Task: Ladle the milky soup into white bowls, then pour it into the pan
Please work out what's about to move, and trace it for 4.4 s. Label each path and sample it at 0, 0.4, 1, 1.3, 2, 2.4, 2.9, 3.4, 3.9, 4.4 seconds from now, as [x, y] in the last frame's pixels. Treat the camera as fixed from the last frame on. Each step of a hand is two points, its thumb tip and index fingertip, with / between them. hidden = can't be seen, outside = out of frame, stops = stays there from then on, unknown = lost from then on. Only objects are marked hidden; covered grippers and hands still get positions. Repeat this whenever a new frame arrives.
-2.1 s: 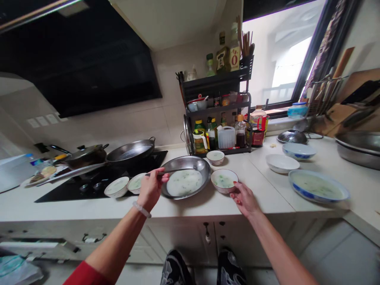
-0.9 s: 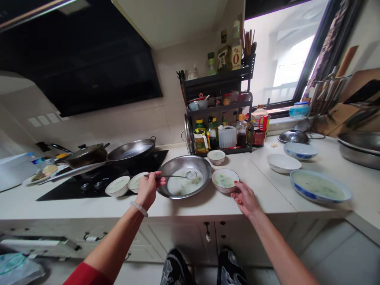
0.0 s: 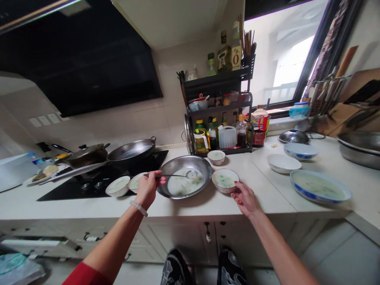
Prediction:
small metal ladle: [175, 176] [175, 176] [185, 168] [202, 172] [196, 173] [172, 175] [171, 180] [174, 178] stops
left hand: [157, 173]/[161, 172] [157, 172]/[161, 172] [166, 166]/[171, 164] [186, 167]/[190, 167] [177, 172]/[181, 170] [158, 172]/[162, 171] [160, 178]/[163, 176] [156, 175]/[160, 174] stops

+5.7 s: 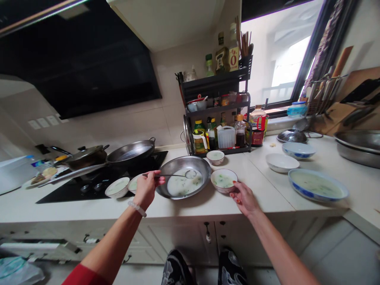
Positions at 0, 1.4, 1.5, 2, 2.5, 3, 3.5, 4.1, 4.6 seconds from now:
small metal ladle: [175, 175] [208, 174] [211, 175] [196, 173] [175, 179] [176, 180] [175, 176] stops
left hand: [156, 173]/[160, 172] [195, 173]/[199, 173] [198, 178]/[203, 177] [177, 172]/[181, 170] [166, 176]/[168, 176] [161, 177]/[165, 176] [158, 173]/[162, 172] stops

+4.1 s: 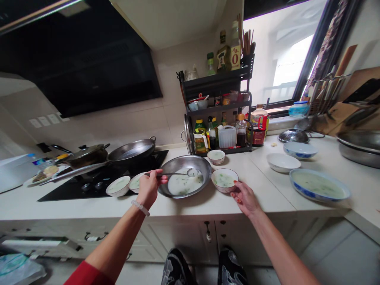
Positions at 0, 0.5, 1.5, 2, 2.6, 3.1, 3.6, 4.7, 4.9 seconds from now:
small metal ladle: [176, 173] [176, 173] [179, 170] [207, 173] [192, 169] [169, 178] [175, 179] [176, 176] [176, 176]
left hand: [158, 172]/[162, 170] [158, 171]/[162, 170] [161, 167]/[166, 166] [194, 172]/[198, 171] [173, 169]/[177, 168] [160, 178]/[163, 176] [158, 177]/[162, 176] [159, 173]/[162, 172] [158, 173]/[162, 172]

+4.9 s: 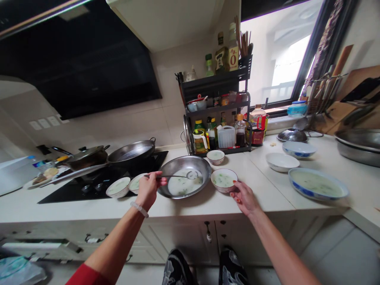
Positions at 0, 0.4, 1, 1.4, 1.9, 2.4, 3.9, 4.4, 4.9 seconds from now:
small metal ladle: [175, 177] [176, 176] [182, 169] [203, 171] [208, 174] [178, 171] [175, 176] stops
left hand: [158, 174]/[161, 172] [159, 173]/[162, 173] [164, 167]/[168, 166] [187, 166]/[190, 166] [199, 179]/[202, 176] [164, 171]/[167, 169] [157, 174]/[160, 172] stops

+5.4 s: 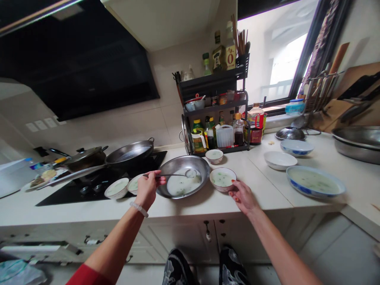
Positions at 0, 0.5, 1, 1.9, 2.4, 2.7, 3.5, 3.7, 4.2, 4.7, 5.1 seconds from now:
small metal ladle: [174, 175] [174, 174] [185, 167] [192, 171] [165, 180] [169, 182] [172, 177] stops
left hand: [156, 173]/[160, 171] [157, 172]/[160, 170] [167, 165]/[171, 164] [174, 172]/[177, 170] [153, 179]/[156, 178] [158, 181]/[160, 180] [157, 176]/[159, 174] stops

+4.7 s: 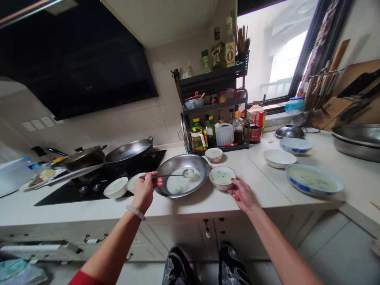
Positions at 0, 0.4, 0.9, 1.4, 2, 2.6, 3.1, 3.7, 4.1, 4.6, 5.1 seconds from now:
small metal ladle: [172, 176] [172, 175] [172, 175] [179, 168] [207, 174] [172, 171] [172, 177] [172, 176] [173, 175] [174, 173] [187, 167]
left hand: [153, 175]/[157, 173] [154, 175]/[157, 173] [154, 175]/[156, 173] [160, 168]/[164, 166] [195, 181]/[201, 179] [155, 172]/[157, 170] [162, 177]/[164, 175] [154, 175]/[158, 173] [155, 174]/[159, 172] [156, 172]/[160, 170] [170, 165]/[173, 164]

